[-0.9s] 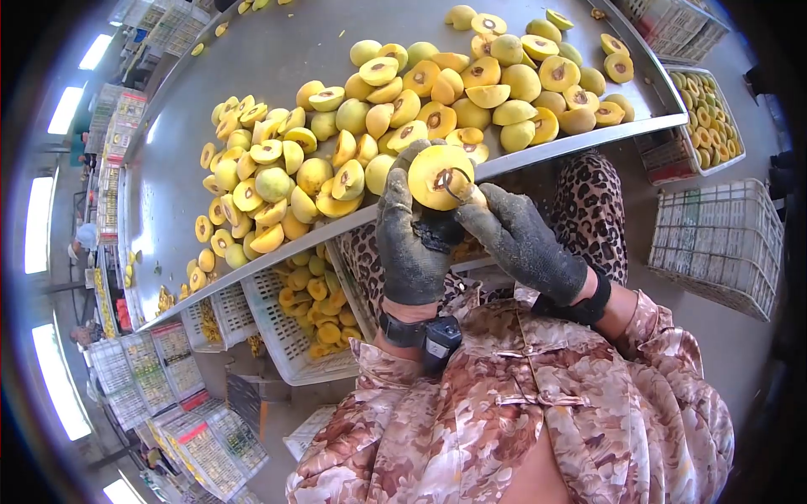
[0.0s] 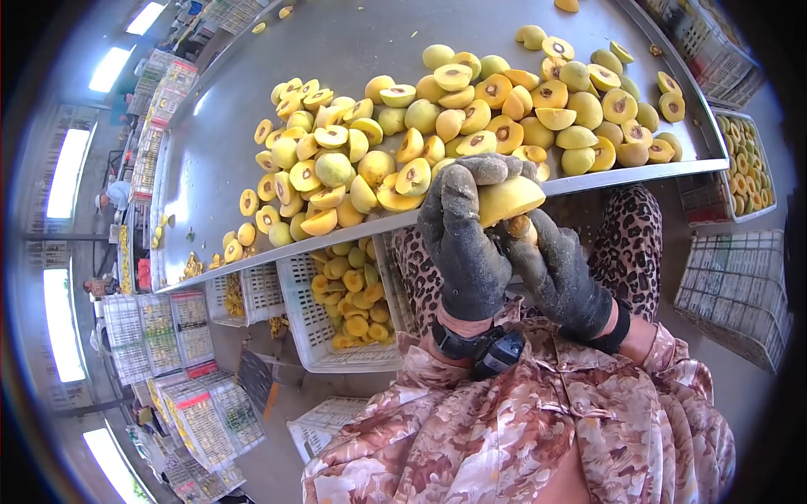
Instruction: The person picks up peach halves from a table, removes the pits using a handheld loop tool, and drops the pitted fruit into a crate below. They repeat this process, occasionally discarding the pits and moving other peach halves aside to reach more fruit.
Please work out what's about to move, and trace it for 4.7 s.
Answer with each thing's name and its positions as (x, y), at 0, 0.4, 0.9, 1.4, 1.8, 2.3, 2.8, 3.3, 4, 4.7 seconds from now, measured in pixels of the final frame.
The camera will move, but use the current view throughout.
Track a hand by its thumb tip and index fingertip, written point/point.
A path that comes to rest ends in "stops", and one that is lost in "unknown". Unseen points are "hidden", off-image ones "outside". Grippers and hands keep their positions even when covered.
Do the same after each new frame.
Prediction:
loop pitting tool: (520, 228) (504, 226) (513, 255) (521, 281) (652, 108) (610, 77) outside (525, 58) (614, 116) (495, 162)
yellow peach half: (508, 199) (503, 201) (558, 230) (482, 224) hidden hidden hidden hidden hidden hidden
yellow peach half: hidden hidden hidden hidden hidden hidden hidden hidden (569, 54) (472, 150)
pale green peach half: (438, 57) (438, 57) (438, 57) (438, 57) (438, 57) (438, 57) (444, 58) (407, 126) stops
left hand: (452, 178)/(496, 172) (433, 187)/(490, 172) (518, 194)/(543, 207) (407, 189)/(458, 202) (298, 197)/(302, 178) (408, 56)/(412, 52) (446, 55)/(448, 33) (460, 71)/(467, 73) (568, 51)/(561, 37) (433, 133)/(464, 116)
right hand: (512, 240)/(507, 231) (494, 246)/(481, 246) (529, 263)/(501, 258) (526, 294)/(529, 268) (658, 131)/(655, 116) (619, 82)/(612, 68) outside (537, 67)/(525, 59) (606, 123)/(608, 100) (497, 175)/(486, 177)

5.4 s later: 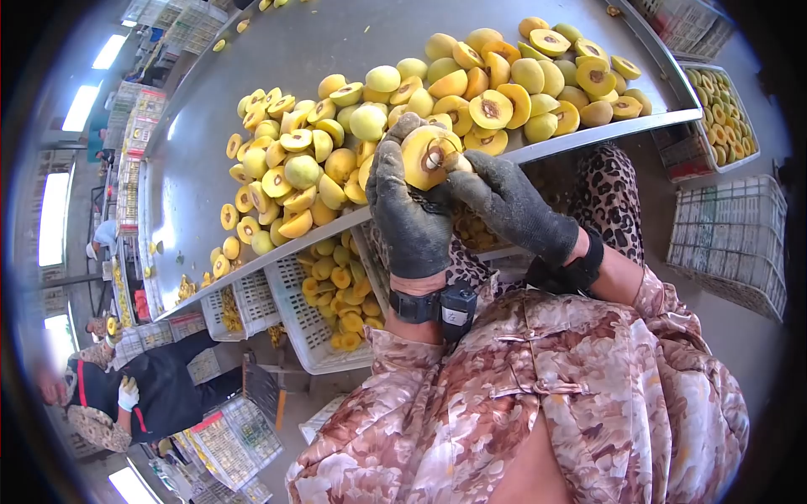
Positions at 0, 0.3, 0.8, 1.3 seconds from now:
loop pitting tool: (454, 161) (445, 169) (454, 196) (497, 234)
yellow peach half: (429, 156) (425, 156) (444, 170) (350, 259)
left hand: (380, 151)/(410, 123) (370, 148)/(407, 126) (376, 144)/(425, 152) (306, 236)/(338, 235)
right hand: (453, 175)/(443, 177) (443, 188)/(429, 187) (450, 213)/(423, 204) (498, 253)/(496, 246)

